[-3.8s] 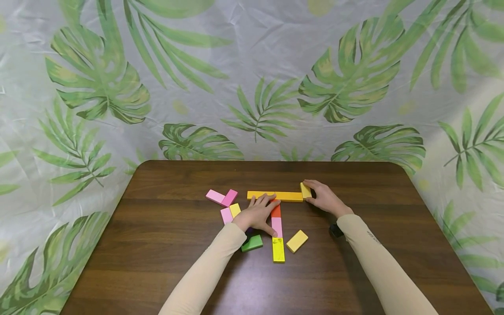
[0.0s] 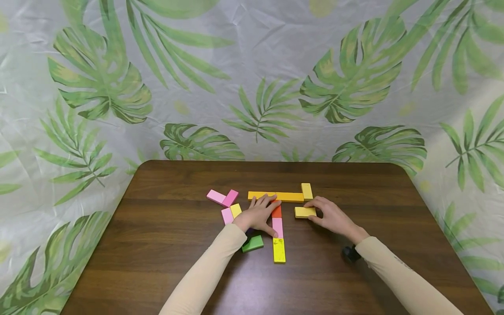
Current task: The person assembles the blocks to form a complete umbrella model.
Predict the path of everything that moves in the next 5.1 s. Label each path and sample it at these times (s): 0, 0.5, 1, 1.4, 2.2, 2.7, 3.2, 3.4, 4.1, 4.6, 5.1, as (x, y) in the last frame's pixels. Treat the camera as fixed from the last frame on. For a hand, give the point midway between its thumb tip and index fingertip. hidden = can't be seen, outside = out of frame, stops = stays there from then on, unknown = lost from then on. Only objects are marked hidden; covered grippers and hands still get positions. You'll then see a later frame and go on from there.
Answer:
pale yellow block: (306, 212) (305, 196) (300, 188) (299, 185) (294, 181) (290, 183) (291, 183) (291, 183) (294, 178) (298, 176) (298, 176)
right hand: (309, 211) (308, 196) (304, 188) (303, 184) (298, 181) (295, 183) (297, 186) (298, 185) (301, 182) (303, 182) unknown

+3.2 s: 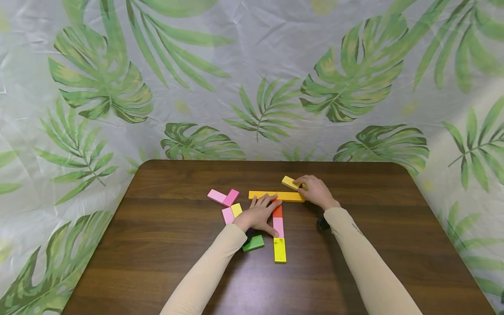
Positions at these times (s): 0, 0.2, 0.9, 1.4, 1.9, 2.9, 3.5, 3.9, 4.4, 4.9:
pale yellow block: (291, 183) (291, 183) (295, 177) stops

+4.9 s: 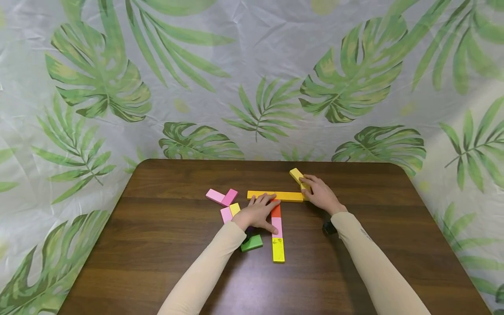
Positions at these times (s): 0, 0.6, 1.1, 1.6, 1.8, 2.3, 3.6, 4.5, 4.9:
dark pink block: (229, 197) (229, 197) (229, 197) (229, 197) (230, 196) (231, 196) (248, 183) (249, 183) (257, 178)
left hand: (283, 215) (269, 211) (242, 201) (235, 199) (235, 198) (237, 195) (251, 183) (251, 188) (259, 184)
right hand: (304, 184) (295, 189) (283, 202) (276, 210) stops

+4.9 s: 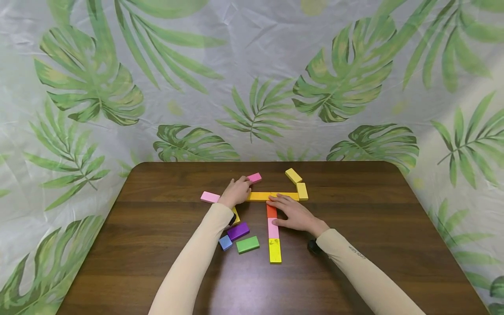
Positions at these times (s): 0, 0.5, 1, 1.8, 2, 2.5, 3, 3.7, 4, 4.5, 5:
dark pink block: (253, 179) (261, 175) (264, 173) (270, 171) (272, 170) (275, 168) stops
left hand: (255, 185) (262, 182) (263, 182) (267, 179) (269, 179) (272, 178) (269, 181) (265, 201) (268, 210) (273, 215) unknown

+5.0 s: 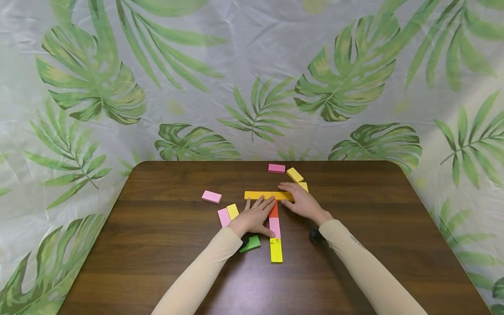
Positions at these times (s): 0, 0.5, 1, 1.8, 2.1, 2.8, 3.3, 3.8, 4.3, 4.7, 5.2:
right hand: (283, 193) (286, 186) (285, 182) unknown

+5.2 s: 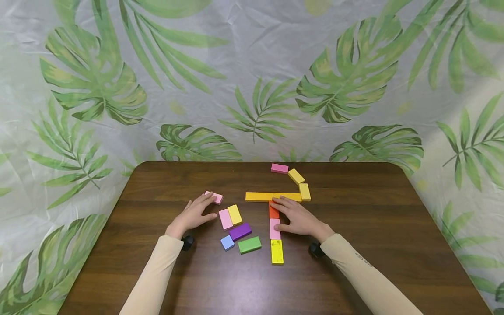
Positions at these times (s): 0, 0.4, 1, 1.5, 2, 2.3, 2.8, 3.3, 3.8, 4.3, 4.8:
light pink block: (213, 198) (214, 197) (216, 198) (219, 195) (231, 187) (239, 183) (246, 181) (247, 182) (248, 181) (254, 177) (258, 173)
left hand: (220, 205) (220, 204) (219, 199) (223, 196) (234, 187) (241, 183) (247, 181) (249, 182) (249, 186) (255, 182) (262, 178)

